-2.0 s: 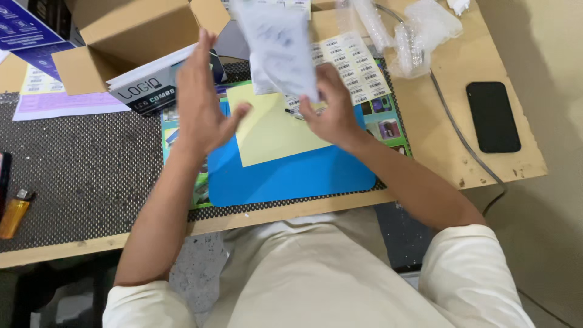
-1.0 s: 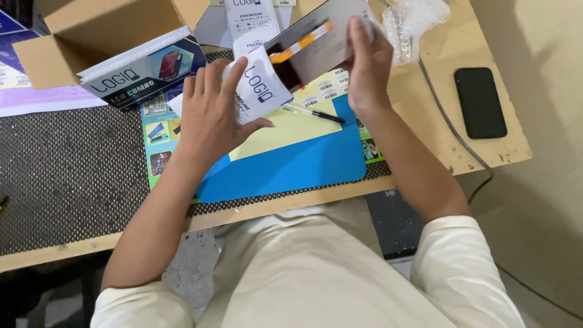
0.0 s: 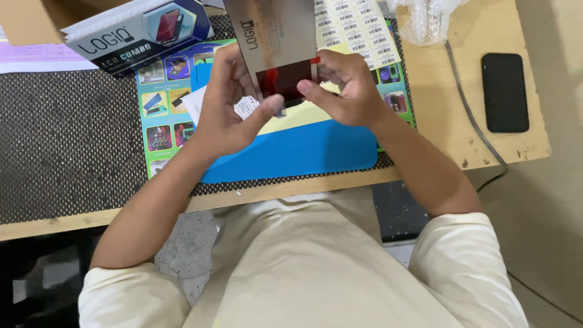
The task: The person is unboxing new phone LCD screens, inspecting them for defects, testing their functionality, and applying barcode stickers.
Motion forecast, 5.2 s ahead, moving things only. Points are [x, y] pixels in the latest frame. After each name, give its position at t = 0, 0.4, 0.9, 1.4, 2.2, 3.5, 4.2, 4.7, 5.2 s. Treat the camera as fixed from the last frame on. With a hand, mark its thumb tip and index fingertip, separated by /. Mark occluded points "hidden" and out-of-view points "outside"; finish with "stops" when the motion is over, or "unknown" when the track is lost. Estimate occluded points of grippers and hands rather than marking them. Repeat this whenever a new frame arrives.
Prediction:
phone LCD screen with orange flex cable: [276, 38] [301, 33] [293, 31] [288, 29] [349, 9] [279, 35] [236, 52] [284, 7] [276, 14]
clear printed protective film: hidden hidden hidden hidden hidden hidden hidden [291, 8] [273, 53]
left hand: [279, 99]/[259, 54] [288, 105]/[299, 115] [280, 103]/[305, 93] [292, 98]/[293, 95] [299, 107]/[299, 76] [288, 88]/[294, 94] [159, 60]/[161, 65] [248, 58]/[235, 42] [260, 73]/[254, 72]
right hand: [300, 87]/[302, 83] [315, 74]/[307, 62] [315, 69]/[302, 55] [302, 71]/[289, 61] [368, 16]/[364, 10] [305, 73]/[286, 72] [294, 79]/[313, 37] [348, 10]/outside [284, 98]/[282, 98]

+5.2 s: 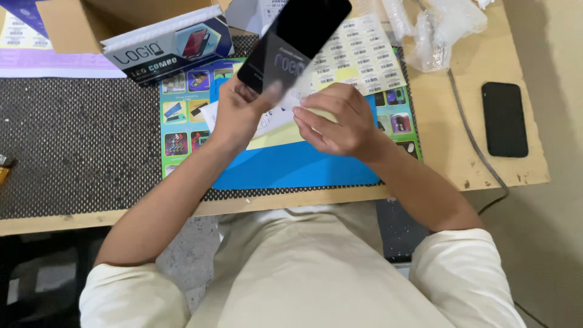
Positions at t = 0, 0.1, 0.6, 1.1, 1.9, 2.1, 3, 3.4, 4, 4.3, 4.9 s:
phone LCD screen with orange flex cable: [293, 38] [267, 33] [287, 30] [272, 35] [297, 96] [297, 93] [295, 43] [312, 52] [310, 52] [321, 77] [299, 68]
clear printed protective film: [290, 73] [280, 83] [308, 81] [283, 100] [300, 79] [301, 78] [295, 43] [312, 52] [310, 52] [321, 77] hidden
left hand: [275, 90]/[269, 88] [268, 77]/[260, 65] [259, 92]/[257, 53] [232, 98]/[235, 46] [254, 87]/[269, 87] [247, 74]/[269, 81] [243, 64]/[262, 45] [268, 81]/[283, 59] [255, 72]/[273, 58] [262, 75]/[287, 69] [278, 93]/[287, 75]
right hand: [297, 114]/[295, 114] [315, 115]/[316, 112] [386, 58]/[378, 57] [352, 94]/[347, 94] [368, 51]/[363, 60] [373, 60]/[368, 69] [316, 91]/[302, 72] [301, 98]/[287, 82] [381, 36]/outside [362, 54]/[360, 54] [352, 41]/[346, 43]

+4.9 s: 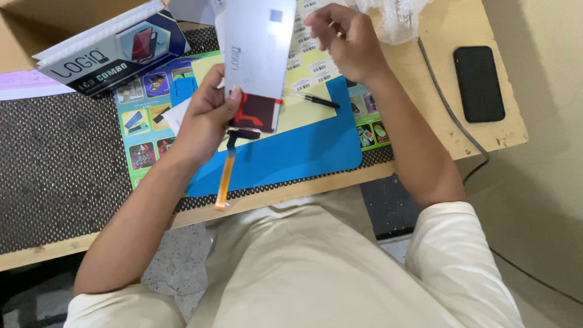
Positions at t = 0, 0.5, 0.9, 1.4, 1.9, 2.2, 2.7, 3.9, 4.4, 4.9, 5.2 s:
phone LCD screen with orange flex cable: [258, 59] [212, 49] [206, 42] [220, 47] [269, 66] [260, 70] [257, 97] [260, 126] stops
black and clear pen: [312, 98] [312, 98] [312, 98] [312, 98] hidden hidden hidden [284, 86] [278, 93] stops
small white barcode sticker: hidden hidden [310, 59] [289, 55] [265, 77] [263, 81] [262, 100] [251, 121] stops
left hand: [240, 90]/[247, 69] [224, 77]/[201, 52] [223, 76]/[200, 53] [233, 83]/[212, 59] [268, 107]/[255, 88] [263, 102]/[249, 96] [225, 77]/[231, 82] [252, 101]/[220, 86] [253, 101]/[220, 82] stops
right hand: [311, 23]/[306, 25] [299, 67]/[303, 60] [301, 70]/[305, 54] [303, 52]/[301, 55] [268, 74]/[278, 73] [274, 71]/[279, 65] [274, 84]/[271, 61] [261, 102]/[274, 95] [256, 94]/[273, 103] [257, 93]/[274, 102] [258, 91]/[276, 100]

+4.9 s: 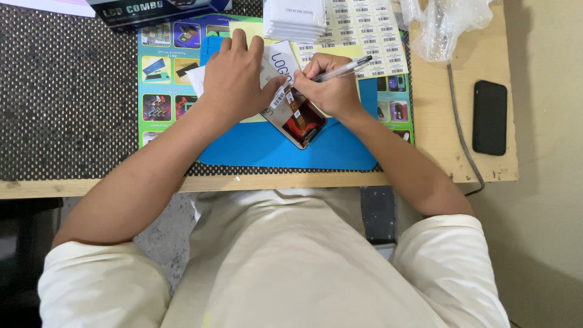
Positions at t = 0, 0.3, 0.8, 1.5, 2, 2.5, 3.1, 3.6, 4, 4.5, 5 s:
white LOGIQ paper sleeve: [273, 66] [273, 66] [273, 66] [273, 66] [273, 66] [283, 68] [278, 46] outside outside outside outside
phone LCD screen with orange flex cable: [286, 108] [287, 108] [287, 108] [282, 98] [319, 91] [369, 16] hidden hidden hidden hidden hidden
white LOGIQ paper sleeve: [295, 8] [295, 8] [295, 8] [295, 8] [295, 8] [295, 8] [295, 8] [295, 8] outside outside [311, 24]
black and clear pen: [335, 72] [338, 71] [339, 70] [346, 50] [359, 55] [383, 65] stops
small white barcode sticker: [278, 98] [278, 99] [278, 98] [276, 95] [321, 96] [383, 9] hidden hidden hidden hidden hidden
left hand: [286, 78]/[256, 50] [286, 78]/[256, 50] [286, 78]/[257, 50] [264, 113]/[254, 53] [311, 102]/[301, 13] [300, 93]/[287, 40] [306, 74]/[284, 3] outside outside outside [314, 69]/outside
right hand: [294, 71]/[309, 85] [296, 70]/[312, 83] [297, 70]/[313, 83] [320, 67]/[340, 69] [314, 73]/[327, 8] [406, 9]/outside [308, 60]/[309, 34] [313, 49]/[316, 10] [336, 20]/[337, 16] [349, 39]/outside [299, 107]/[314, 57]

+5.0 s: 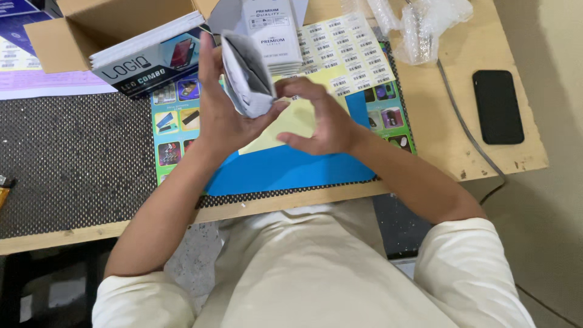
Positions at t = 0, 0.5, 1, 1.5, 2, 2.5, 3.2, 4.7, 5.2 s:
white LOGIQ paper sleeve: [247, 75] [277, 95] [266, 106] [220, 112] stops
phone LCD screen with orange flex cable: hidden hidden [345, 60] [283, 48] [304, 52] [300, 58] [295, 56] [294, 64] [277, 78]
left hand: [283, 101]/[201, 42] [263, 95]/[285, 69] [284, 111]/[288, 80] [261, 85]/[270, 75] [292, 119]/[300, 127] [279, 119]/[303, 123] [294, 116]/[295, 122] [284, 123]/[285, 114] [276, 113]/[287, 113]
right hand: [278, 136]/[280, 91] [300, 98]/[289, 89] [388, 13]/[374, 19] [297, 102]/[288, 79] [315, 91]/[309, 76] [316, 94]/[303, 70] [306, 91]/[295, 73] [309, 86]/[301, 72] [299, 99]/[288, 104]

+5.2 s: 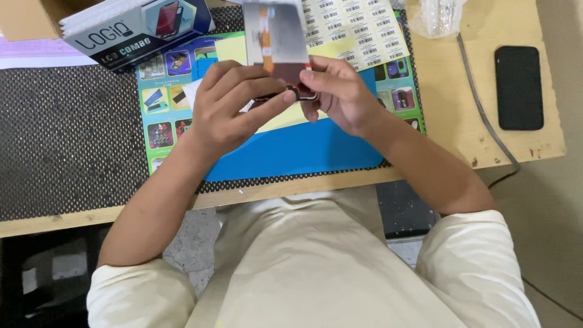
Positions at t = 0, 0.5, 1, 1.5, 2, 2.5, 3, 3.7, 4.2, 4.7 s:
phone LCD screen with orange flex cable: [278, 50] [249, 55] [282, 12] [280, 16] [233, 8] [252, 21] [198, 2] [286, 66] [279, 39] [268, 13]
clear printed protective film: hidden hidden [286, 12] [286, 27] [286, 27] [270, 83] [253, 63] [286, 44] [287, 35] [268, 13]
left hand: [277, 93]/[290, 94] [196, 67]/[196, 56] [246, 49]/[235, 34] [268, 67]/[255, 62] [236, 54]/[225, 4] [218, 78]/[220, 23] [209, 47]/outside [225, 44]/[253, 54] [218, 33]/[215, 71] [214, 39]/[235, 10]
right hand: [303, 75]/[291, 82] [305, 60]/[313, 31] [345, 8]/outside [300, 51]/[298, 56] [353, 8]/[356, 3] [340, 68]/[344, 65] [327, 65]/[333, 62] [359, 11]/[357, 7] [358, 19]/[361, 23] outside

